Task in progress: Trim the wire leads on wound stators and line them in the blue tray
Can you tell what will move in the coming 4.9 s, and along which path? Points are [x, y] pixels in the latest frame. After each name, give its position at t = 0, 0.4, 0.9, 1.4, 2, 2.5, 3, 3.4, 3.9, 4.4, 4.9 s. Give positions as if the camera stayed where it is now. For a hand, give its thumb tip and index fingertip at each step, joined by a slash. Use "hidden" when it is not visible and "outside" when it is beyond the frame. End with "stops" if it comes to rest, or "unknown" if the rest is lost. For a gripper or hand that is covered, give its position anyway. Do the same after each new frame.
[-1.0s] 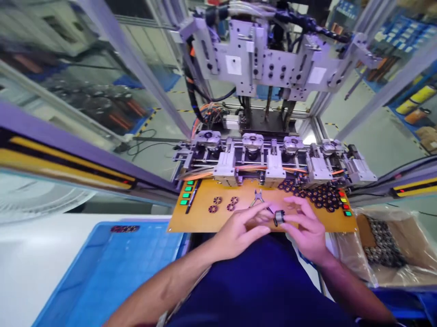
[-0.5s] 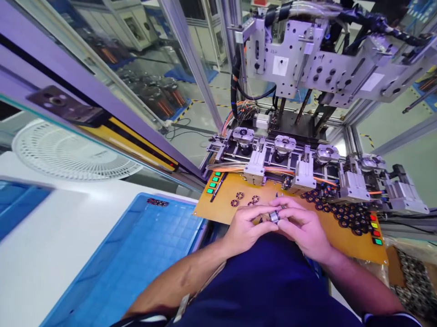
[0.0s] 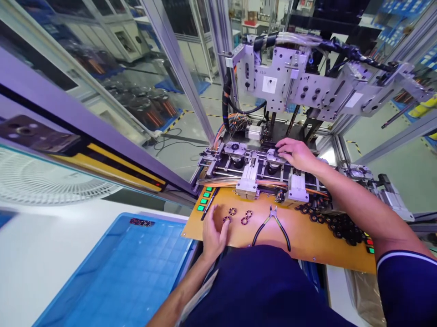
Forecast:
bare black and silver stator core: hidden hidden hidden hidden hidden hidden [312, 260] [305, 238] [321, 161] [319, 162] [318, 164]
left hand: [227, 220]/[214, 205] [228, 219]/[217, 205] [228, 219]/[217, 205] [228, 220]/[216, 205] [283, 170]/[283, 155] [296, 193]/[297, 170] [310, 269]/[315, 251] [290, 255]/[290, 227] [222, 222]/[211, 210] stops
right hand: [280, 153]/[277, 156] [279, 155]/[275, 158] [277, 155]/[275, 158] [290, 163]/[276, 158] [351, 235]/[357, 223] [340, 241]/[338, 237] [312, 270]/[311, 269] [309, 242]/[303, 242] [323, 163]/[318, 164] [321, 164]/[316, 166] [328, 172]/[316, 166]

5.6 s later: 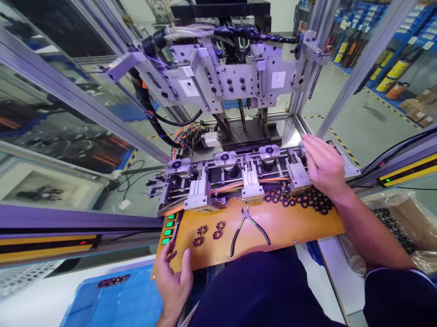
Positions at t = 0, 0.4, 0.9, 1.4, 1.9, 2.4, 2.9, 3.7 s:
bare black and silver stator core: hidden hidden [285, 229] [249, 249] [306, 152] [310, 141] stops
right hand: [305, 159]/[294, 146] [317, 217]/[314, 211] [291, 231]/[286, 230] [256, 254]/[250, 254] [308, 160]/[305, 159] [313, 143]/[308, 146] [317, 146]/[307, 147] [352, 163]/[347, 153]

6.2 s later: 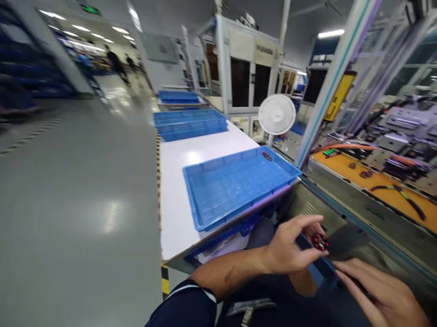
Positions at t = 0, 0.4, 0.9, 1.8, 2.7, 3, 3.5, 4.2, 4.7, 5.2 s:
red-wound stator: [321, 243] [346, 215] [340, 218] [366, 228] [363, 231] [364, 237] [363, 234] [366, 240] [370, 242] [367, 238]
left hand: [328, 256]/[324, 217] [330, 235]/[333, 205] [347, 248]/[335, 203] [347, 246]/[352, 215] [348, 250]/[353, 235] [351, 258]/[354, 247] [346, 254]/[353, 238] [352, 261]/[356, 245] [358, 270]/[363, 249] [357, 259]/[357, 249]
right hand: [340, 278]/[328, 265] [354, 247]/[345, 242] [322, 222]/[312, 210] [360, 242]/[358, 251] [358, 241]/[359, 253] [363, 244]/[358, 240] [358, 240]/[361, 252] [359, 251]/[360, 262] [361, 256]/[363, 269] [370, 266]/[363, 253]

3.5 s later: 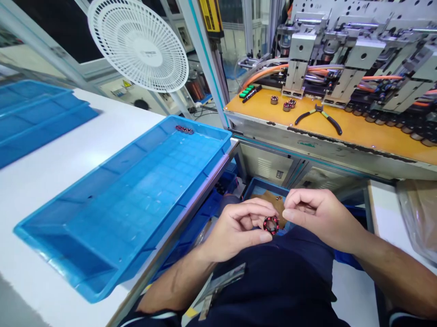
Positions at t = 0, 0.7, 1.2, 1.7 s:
red-wound stator: [271, 225] [273, 234] [274, 241] [269, 238]
left hand: [271, 240]/[275, 216] [274, 251]/[278, 224] [278, 268]/[282, 232] [270, 264]/[277, 234]
right hand: [281, 214]/[289, 221] [283, 228]/[287, 239] [283, 240]/[288, 251] [294, 244]/[283, 239]

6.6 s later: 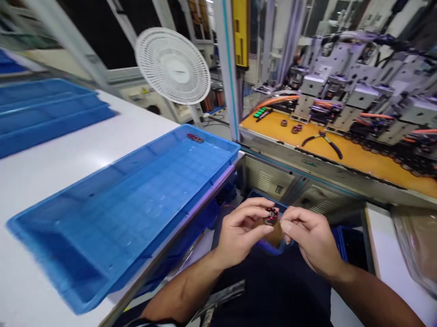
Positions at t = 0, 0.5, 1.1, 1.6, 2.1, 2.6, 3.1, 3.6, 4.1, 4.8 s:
red-wound stator: [271, 215] [283, 219] [286, 217] [283, 219] [281, 220] [281, 224] [281, 224] [269, 211] [255, 210] [274, 215]
green and black wire cutters: [322, 138] [322, 138] [322, 138] [322, 138] [322, 138] [322, 138] [322, 138] [322, 138] [327, 144] [299, 252]
left hand: [274, 230]/[272, 216] [279, 231]/[277, 211] [292, 228]/[294, 211] [276, 227]/[285, 217] [277, 228]/[287, 217] [279, 232]/[288, 223] [279, 236]/[286, 227] [265, 221]/[274, 215] [254, 220]/[260, 213] [271, 224]/[278, 217]
right hand: [282, 221]/[284, 232] [285, 229]/[275, 220] [291, 228]/[292, 218] [284, 226]/[284, 231] [284, 240]/[292, 224] [290, 226]/[295, 234] [295, 224]/[297, 234] [319, 146]/[330, 141] [325, 160]/[331, 143] [301, 278]/[293, 238]

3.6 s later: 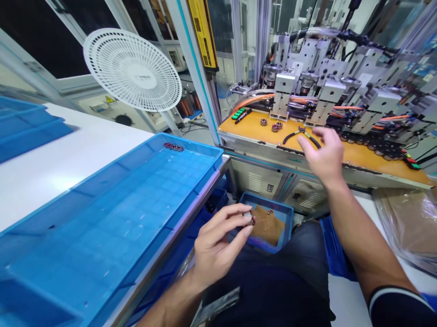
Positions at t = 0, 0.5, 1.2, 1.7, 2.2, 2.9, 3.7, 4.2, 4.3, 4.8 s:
red-wound stator: [249, 218] [234, 220] [254, 221] [253, 223] [252, 222] [255, 226] stops
green and black wire cutters: [301, 134] [305, 140] [286, 252] [277, 248] [276, 247] [287, 243] [279, 249] stops
left hand: [247, 229]/[253, 222] [235, 229]/[237, 223] [253, 231]/[258, 224] [254, 234]/[259, 226] [251, 233]/[256, 225] [254, 239]/[240, 228] [250, 234]/[254, 228] [249, 237]/[245, 247] stops
right hand: [295, 144]/[305, 137] [305, 156]/[309, 138] [290, 279]/[278, 240] [283, 278]/[269, 236] [281, 272]/[268, 238] [298, 273]/[281, 235] [296, 284]/[275, 242] [292, 280]/[273, 240] [291, 280]/[271, 244] [290, 278]/[281, 276]

